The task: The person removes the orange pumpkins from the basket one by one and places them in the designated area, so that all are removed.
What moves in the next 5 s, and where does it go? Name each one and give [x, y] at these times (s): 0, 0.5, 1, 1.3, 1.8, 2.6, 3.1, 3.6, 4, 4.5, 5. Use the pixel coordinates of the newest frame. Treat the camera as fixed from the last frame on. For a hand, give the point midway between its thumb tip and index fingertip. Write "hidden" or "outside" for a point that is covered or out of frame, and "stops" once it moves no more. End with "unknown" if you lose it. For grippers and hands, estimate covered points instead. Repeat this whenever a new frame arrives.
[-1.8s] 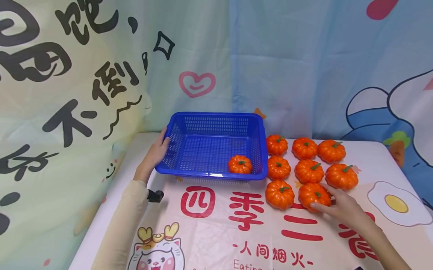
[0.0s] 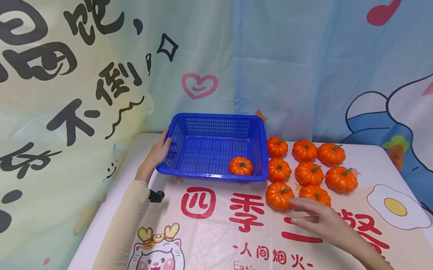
small orange pumpkin: [241, 167] [241, 167] [241, 167] [241, 167] [236, 165] [234, 165] [233, 165] [234, 156] [258, 171] [311, 192] [355, 209]
right hand: [292, 208] [284, 212] [263, 190] [247, 163] [237, 163] [234, 164] [234, 165] [234, 155] [258, 167] [308, 187] [352, 200]

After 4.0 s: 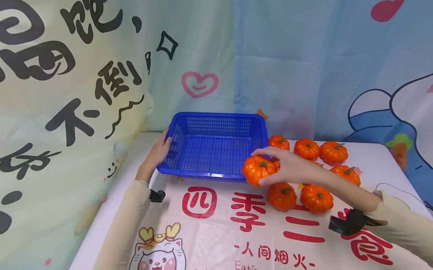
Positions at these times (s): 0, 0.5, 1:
small orange pumpkin: [260, 171] [313, 192] [358, 208]
right hand: [259, 166] [311, 187] [355, 199]

